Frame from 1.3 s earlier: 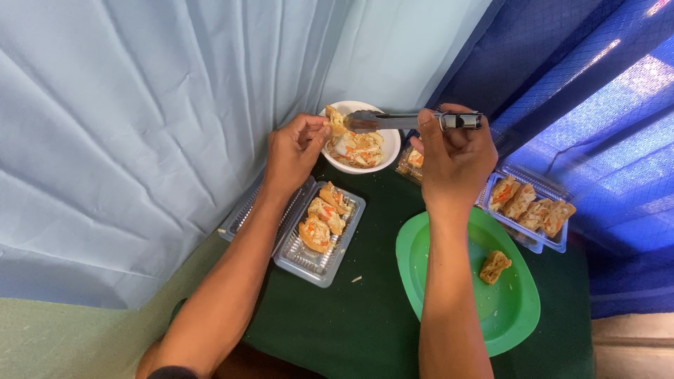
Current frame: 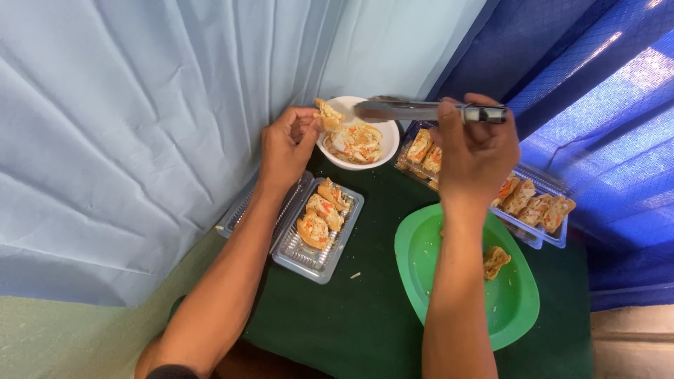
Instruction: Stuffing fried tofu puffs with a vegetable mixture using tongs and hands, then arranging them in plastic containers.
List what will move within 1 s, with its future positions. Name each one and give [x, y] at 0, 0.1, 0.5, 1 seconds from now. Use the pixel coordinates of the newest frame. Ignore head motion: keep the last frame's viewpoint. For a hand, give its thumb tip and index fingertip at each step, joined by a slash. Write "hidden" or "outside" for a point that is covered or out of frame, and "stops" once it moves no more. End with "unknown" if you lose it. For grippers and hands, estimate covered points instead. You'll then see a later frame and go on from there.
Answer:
metal tongs: [427, 111] [432, 119] [396, 129] [396, 105]
right hand: [444, 105]/[465, 98] [447, 111]/[468, 103] [399, 119]/[423, 113] [402, 98]/[421, 89]

